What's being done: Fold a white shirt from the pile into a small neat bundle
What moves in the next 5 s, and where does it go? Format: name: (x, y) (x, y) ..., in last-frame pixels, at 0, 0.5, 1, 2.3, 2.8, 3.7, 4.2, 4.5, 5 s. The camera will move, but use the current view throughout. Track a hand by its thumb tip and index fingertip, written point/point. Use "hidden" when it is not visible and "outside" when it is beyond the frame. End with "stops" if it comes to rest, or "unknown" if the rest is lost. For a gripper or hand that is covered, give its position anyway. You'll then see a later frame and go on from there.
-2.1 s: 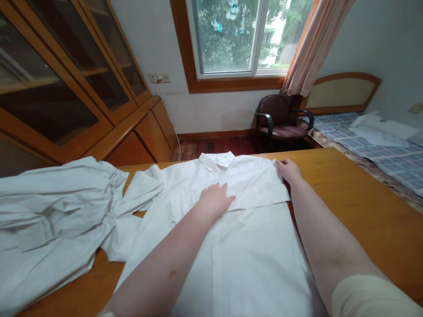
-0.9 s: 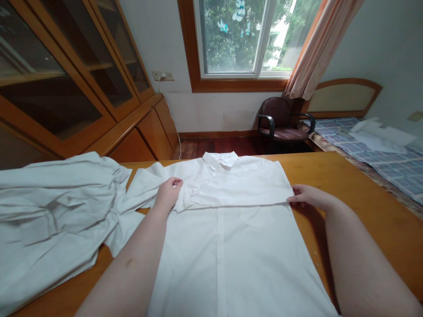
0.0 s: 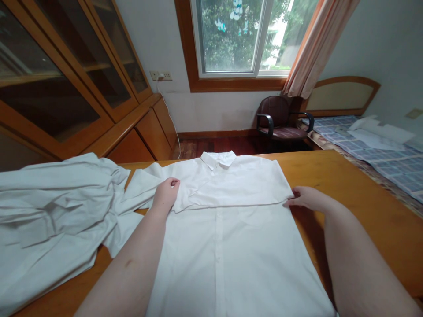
left hand: (178, 183)/(179, 182) (178, 183)/(180, 182) (178, 188)/(182, 183) (182, 183)/(182, 179) (178, 183)/(174, 175) (171, 185)/(172, 170) (171, 184)/(172, 172) (171, 181)/(171, 173) (170, 187)/(170, 188)
right hand: (285, 200)/(292, 201) (283, 191)/(292, 198) (284, 181)/(287, 187) (287, 182)/(286, 184) (285, 181)/(286, 186) (273, 189)/(279, 190) (284, 188)/(286, 192) (281, 199)/(280, 193) (286, 194)/(290, 198)

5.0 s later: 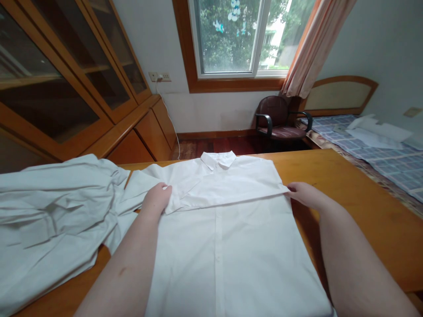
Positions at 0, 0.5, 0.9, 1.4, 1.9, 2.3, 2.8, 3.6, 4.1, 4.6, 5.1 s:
left hand: (169, 188)/(169, 189) (167, 185)/(167, 187) (171, 191)/(168, 196) (171, 193)/(169, 196) (176, 188)/(174, 193) (177, 189)/(173, 194) (177, 190)/(173, 194) (179, 190)/(175, 193) (179, 192)/(174, 194) (180, 196)/(175, 192) (209, 203)/(208, 186)
right hand: (284, 193)/(288, 197) (279, 189)/(290, 197) (280, 183)/(285, 194) (280, 180)/(282, 189) (281, 175)/(280, 177) (289, 173)/(288, 171) (280, 177)/(281, 181) (280, 186)/(287, 191) (281, 194)/(290, 194) (283, 196)/(293, 198) (257, 192)/(254, 180)

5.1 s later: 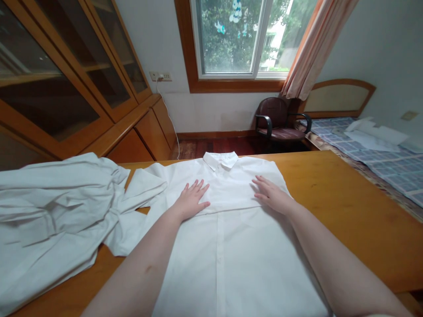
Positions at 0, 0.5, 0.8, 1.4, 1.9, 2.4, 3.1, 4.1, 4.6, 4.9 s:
right hand: (257, 192)/(254, 180) (262, 183)/(268, 172) (268, 170)/(271, 174) (273, 168)/(277, 171) (277, 165)/(275, 165) (277, 176)/(275, 174) (277, 176)/(278, 178) (277, 171)/(279, 173) (278, 166)/(277, 164) (261, 178)/(262, 166)

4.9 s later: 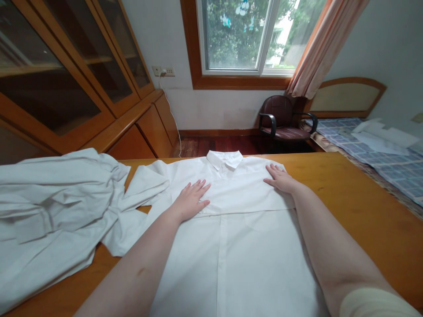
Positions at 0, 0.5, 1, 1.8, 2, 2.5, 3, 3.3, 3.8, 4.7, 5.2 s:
right hand: (265, 179)/(266, 167) (280, 168)/(287, 163) (293, 165)/(291, 164) (289, 193)/(299, 203) (291, 195)/(301, 204) (291, 211)/(292, 203) (288, 197)/(285, 194) (290, 195)/(293, 204) (292, 199)/(288, 195) (273, 195)/(272, 181) (282, 188)/(274, 181)

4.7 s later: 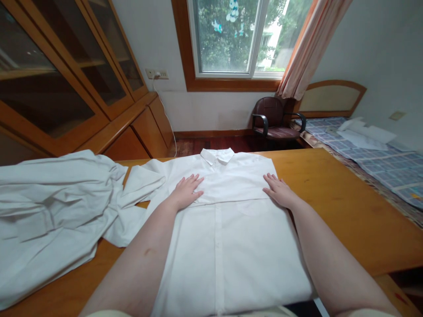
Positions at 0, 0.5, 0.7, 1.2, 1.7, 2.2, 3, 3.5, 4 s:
left hand: (202, 192)/(203, 178) (207, 204)/(207, 203) (205, 203)/(203, 205) (201, 186)/(203, 179) (201, 191)/(200, 177) (202, 190)/(199, 177) (148, 188)/(144, 184) (146, 189)/(138, 183) (160, 180)/(162, 169)
right hand: (264, 188)/(263, 176) (271, 181)/(264, 175) (269, 183)/(264, 176) (262, 189)/(262, 177) (261, 189)/(262, 176) (245, 186)/(248, 170) (216, 202)/(217, 186) unknown

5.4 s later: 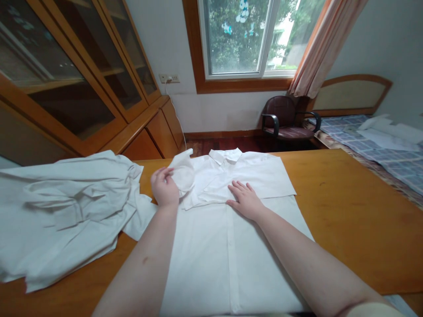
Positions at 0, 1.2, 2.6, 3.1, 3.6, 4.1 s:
left hand: (168, 176)/(172, 169) (204, 183)/(206, 177) (217, 203)/(220, 185) (218, 201)/(218, 184) (218, 200)/(218, 184) (218, 198)/(216, 191)
right hand: (227, 201)/(228, 186) (229, 196)/(226, 185) (246, 190)/(242, 192) (237, 201)/(245, 209) (243, 191)/(244, 193) (248, 198)/(254, 198)

